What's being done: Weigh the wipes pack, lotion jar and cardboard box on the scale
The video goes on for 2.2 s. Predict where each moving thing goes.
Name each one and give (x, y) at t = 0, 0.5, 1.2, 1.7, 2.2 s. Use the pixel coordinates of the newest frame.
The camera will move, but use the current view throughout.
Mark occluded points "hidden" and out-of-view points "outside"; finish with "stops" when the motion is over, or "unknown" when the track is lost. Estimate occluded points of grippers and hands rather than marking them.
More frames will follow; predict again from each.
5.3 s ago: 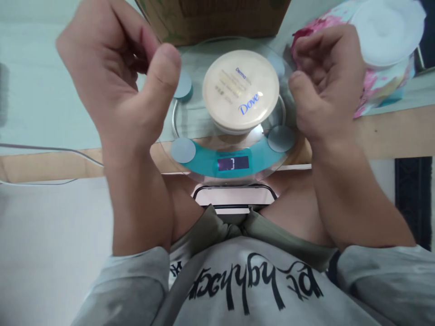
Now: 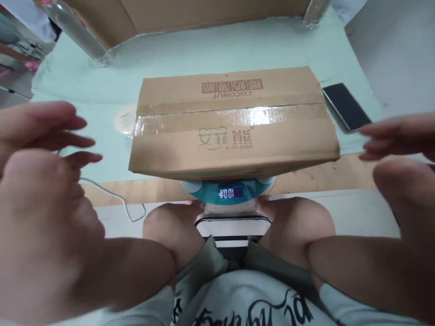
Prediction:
brown cardboard box with green print: (232, 125) (230, 107) (224, 60) (217, 66) (217, 66)

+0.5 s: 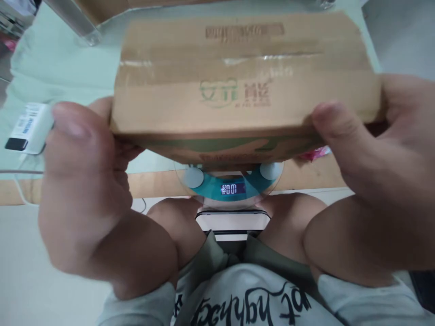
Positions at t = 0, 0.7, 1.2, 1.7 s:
brown cardboard box with green print: (233, 98) (230, 41) (223, 46) (223, 46)

